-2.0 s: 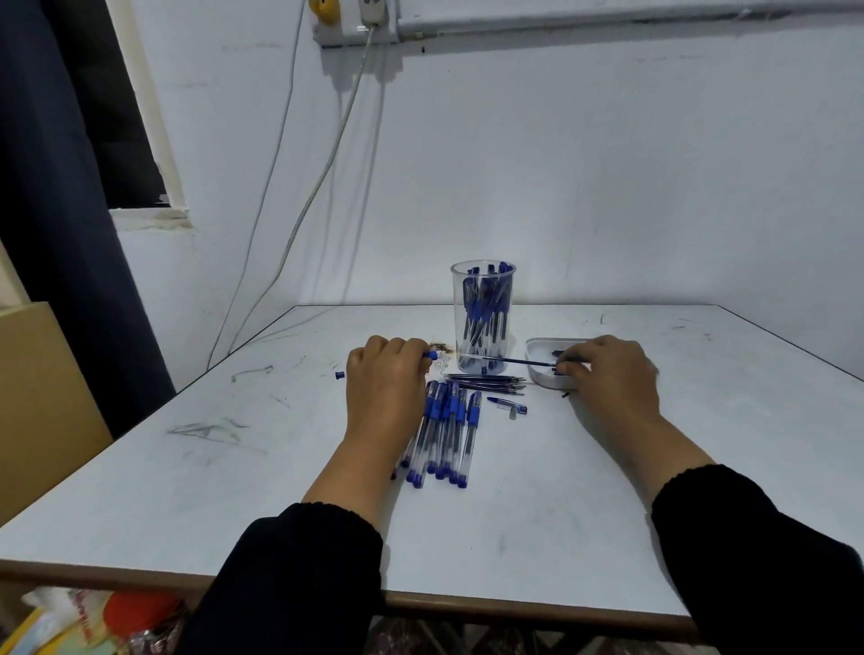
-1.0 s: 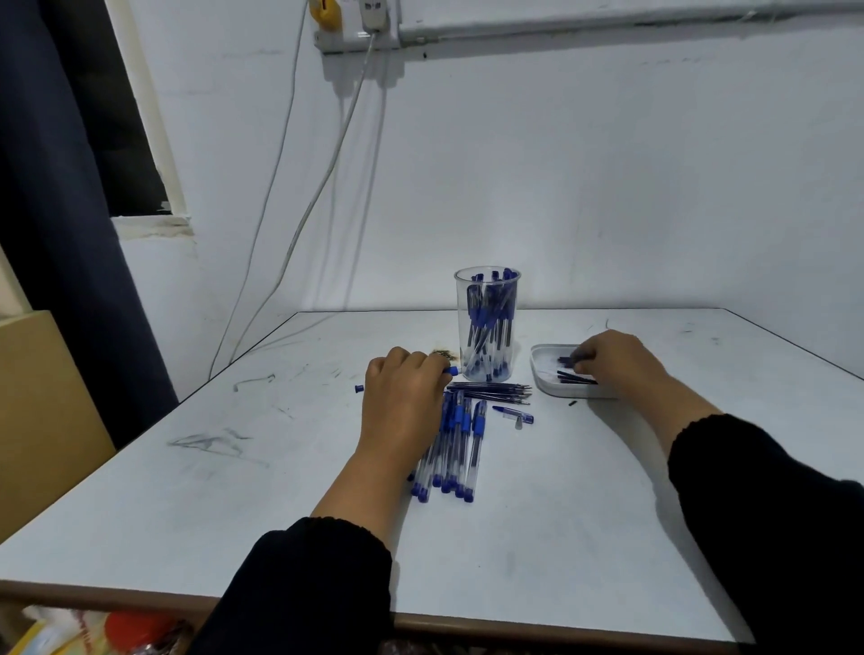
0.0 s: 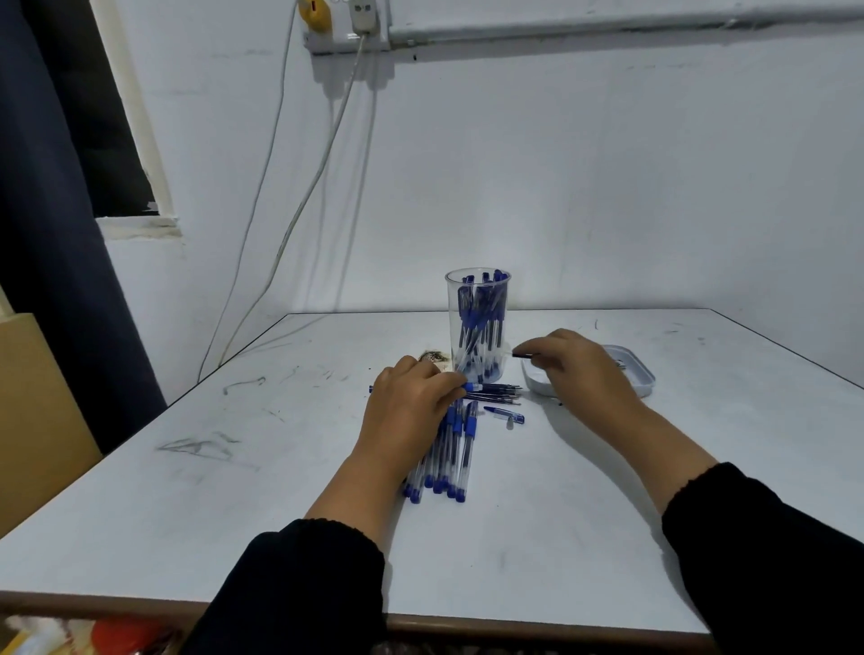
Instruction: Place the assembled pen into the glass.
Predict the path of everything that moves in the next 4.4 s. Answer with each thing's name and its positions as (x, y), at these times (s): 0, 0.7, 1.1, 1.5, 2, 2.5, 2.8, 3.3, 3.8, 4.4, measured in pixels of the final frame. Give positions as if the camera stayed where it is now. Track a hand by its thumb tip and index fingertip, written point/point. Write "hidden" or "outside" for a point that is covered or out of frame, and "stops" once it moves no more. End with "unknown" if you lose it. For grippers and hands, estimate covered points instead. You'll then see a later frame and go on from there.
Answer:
clear pen barrel with blue grip: (464, 388) (460, 377) (459, 375) (457, 376) (457, 378) (462, 379) (457, 372) (466, 379) stops
thin blue ink refill: (529, 355) (514, 370) (515, 370) (515, 372) (515, 371) (513, 369) (514, 369) (515, 377) (500, 382) hidden
left hand: (455, 391)/(459, 381) (446, 384)/(449, 371) (443, 381)/(446, 369) (443, 384)/(447, 371) (443, 388)/(449, 373) (448, 383)/(451, 373) (442, 376)/(445, 367) (450, 384)/(455, 373) stops
right hand: (545, 359)/(514, 350) (524, 370)/(501, 362) (530, 370)/(508, 363) (529, 372)/(506, 366) (530, 371)/(508, 365) (524, 369)/(504, 361) (528, 369)/(505, 362) (503, 384)/(490, 332) (517, 374)/(509, 378) (505, 420)/(500, 419)

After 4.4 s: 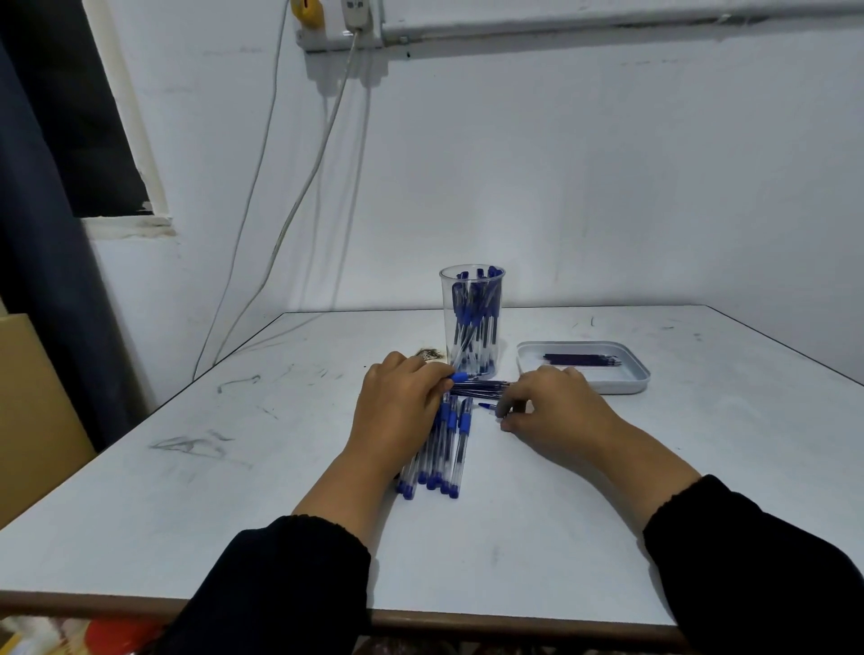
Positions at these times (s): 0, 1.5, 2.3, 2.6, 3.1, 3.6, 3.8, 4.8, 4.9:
clear pen barrel with blue grip: (458, 377) (474, 383) (473, 381) (459, 369) (452, 377) (454, 379) (455, 380) (465, 378) (465, 378)
clear pen cap with blue clip: (490, 408) (490, 408) (490, 408) (496, 408) (491, 377) stops
small silver pen tip: (504, 419) (494, 381) (493, 380) (480, 367) hidden hidden hidden hidden hidden
right hand: (499, 415)/(494, 414) (494, 361)/(496, 401) (493, 360)/(495, 406) (504, 399)/(504, 401) (501, 380)/(497, 382) (500, 383)/(499, 379) (502, 378)/(501, 374) (497, 386)/(489, 369) (497, 388)/(489, 369)

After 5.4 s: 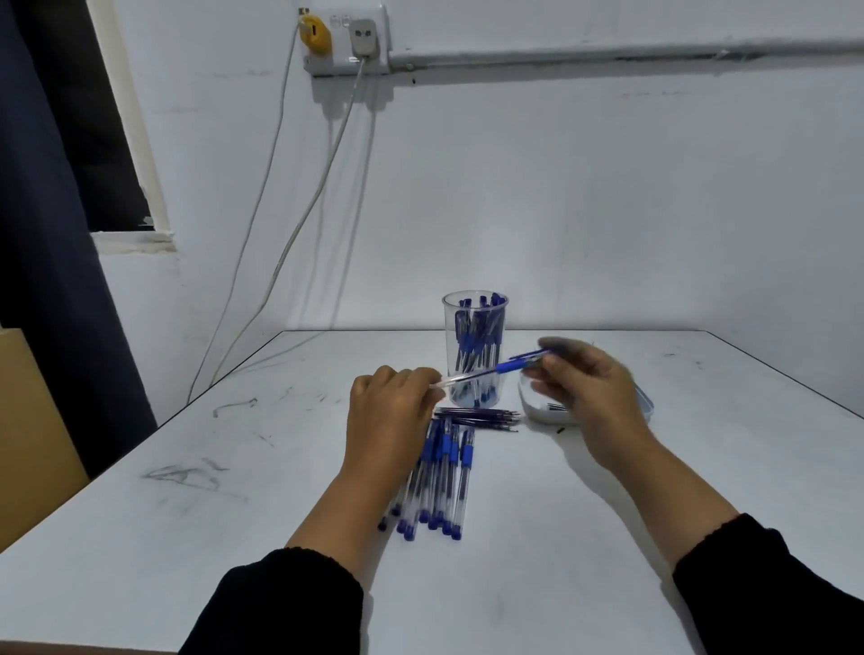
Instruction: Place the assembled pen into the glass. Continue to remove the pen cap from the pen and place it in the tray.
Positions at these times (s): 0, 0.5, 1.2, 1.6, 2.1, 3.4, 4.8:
clear pen barrel with blue grip: (486, 371) (487, 290) hidden hidden hidden hidden hidden
clear pen barrel with blue grip: (463, 483) (463, 483) (463, 483) (463, 483) (471, 494) (440, 427) (434, 424)
clear pen cap with blue clip: (531, 357) (508, 248) hidden hidden hidden hidden hidden
clear pen cap with blue clip: hidden (469, 437) (469, 437) (469, 437) (487, 452) (503, 422) (502, 442)
left hand: (437, 394)/(435, 383) (492, 322)/(441, 294) (482, 319)/(438, 290) (451, 385)/(446, 367) (448, 425)/(457, 408) (482, 426)/(473, 425) (459, 419)/(468, 410)
right hand: (544, 360)/(539, 342) (519, 243)/(507, 230) (468, 299)/(467, 292) (489, 408)/(474, 399) (489, 455)/(474, 450) (497, 429)/(484, 420) (505, 415)/(498, 421)

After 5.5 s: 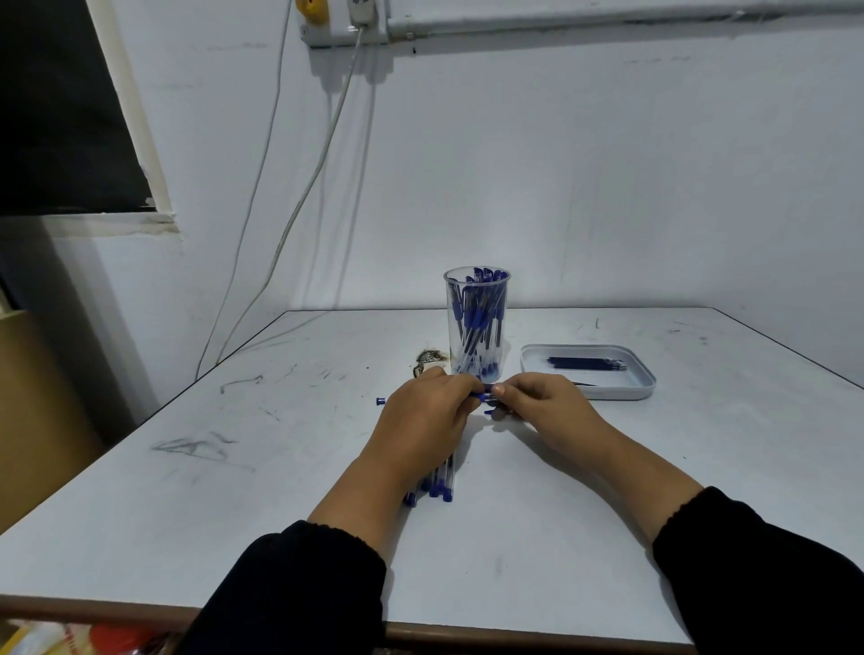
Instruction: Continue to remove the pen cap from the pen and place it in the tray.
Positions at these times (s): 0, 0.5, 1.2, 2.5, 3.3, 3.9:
clear pen barrel with blue grip: (445, 398) (446, 399) (445, 399) (441, 396) (389, 374) (394, 376)
thin blue ink refill: hidden hidden hidden hidden (503, 378) (483, 383)
small silver pen tip: (495, 396) (494, 398) (497, 398) (517, 426) stops
left hand: (474, 389)/(481, 382) (475, 387)/(483, 378) (473, 385)/(480, 377) (469, 388)/(475, 384) (403, 382)/(425, 359) (401, 395)/(429, 370)
right hand: (492, 385)/(486, 398) (492, 397)/(486, 390) (500, 408)/(497, 394) (500, 398)/(494, 388) (546, 376)/(543, 376) (523, 364)/(514, 367)

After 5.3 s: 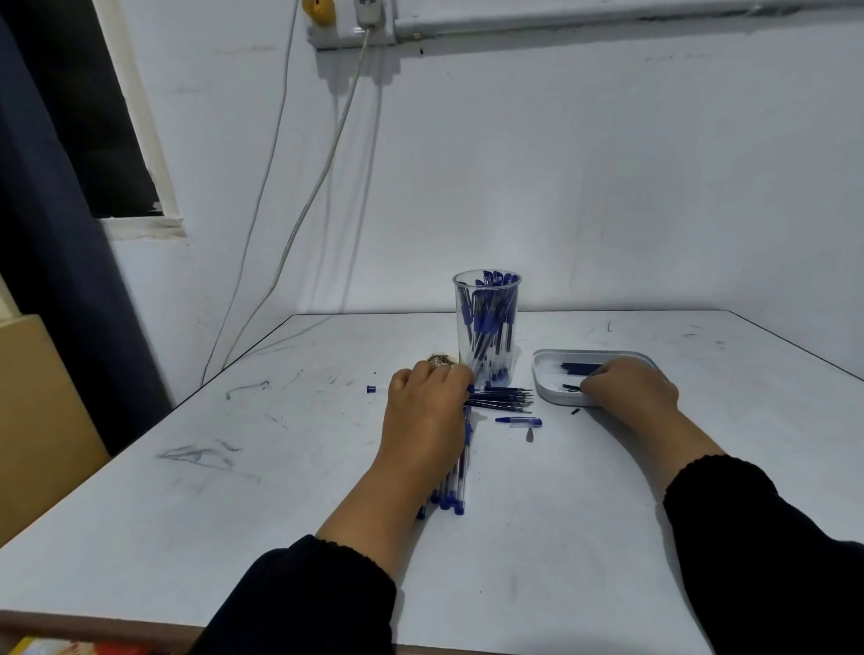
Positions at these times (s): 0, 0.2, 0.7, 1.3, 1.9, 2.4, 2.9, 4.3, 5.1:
clear pen barrel with blue grip: (425, 388) (424, 387) (422, 383) (425, 389) (425, 390) (424, 388) (423, 389) (443, 395) (449, 391)
thin blue ink refill: (575, 388) (576, 385) (540, 368) (524, 381) (524, 383) (520, 383) (508, 378) hidden hidden
small silver pen tip: (529, 435) (529, 435) (529, 435) (529, 435) (529, 435) (529, 435) (529, 435) (504, 391) (506, 385)
left hand: (441, 403)/(466, 387) (442, 399)/(466, 382) (441, 395)/(462, 379) (456, 384)/(464, 377) (457, 376)/(462, 372) (456, 391)/(461, 383) (458, 384)/(463, 377) (474, 391)/(477, 388) (483, 386)/(484, 384)
right hand: (601, 389)/(592, 390) (601, 383)/(586, 385) (547, 368)/(539, 371) (537, 379)/(527, 383) (537, 381)/(526, 385) (534, 379)/(521, 384) (551, 383)/(535, 346) (506, 391)/(502, 385) (508, 373)/(510, 406)

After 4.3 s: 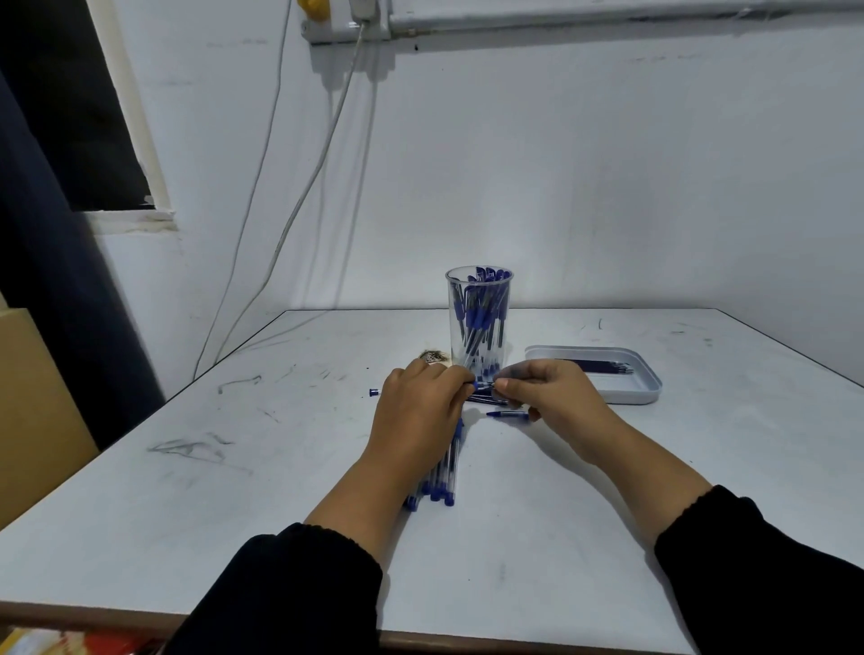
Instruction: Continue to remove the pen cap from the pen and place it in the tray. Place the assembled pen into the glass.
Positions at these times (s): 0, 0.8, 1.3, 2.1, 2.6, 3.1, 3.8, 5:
clear pen barrel with blue grip: (435, 389) (441, 385) (444, 384) (434, 380) (427, 385) (431, 388) (446, 390) (476, 282)
clear pen cap with blue clip: (508, 415) (508, 415) (508, 415) (508, 415) (507, 403) (495, 387) (498, 383) (486, 239)
left hand: (465, 385)/(469, 382) (474, 380)/(475, 379) (483, 386)/(482, 380) (469, 379)/(470, 369) (455, 387)/(459, 383) (457, 391)/(466, 382) (465, 375)/(462, 390) (484, 287)/(450, 267)
right hand: (496, 385)/(493, 380) (499, 367)/(500, 400) (497, 368)/(501, 409) (504, 364)/(496, 393) (511, 406)/(503, 405) (500, 393)/(495, 382) (500, 385)/(490, 378) (489, 231)/(486, 225)

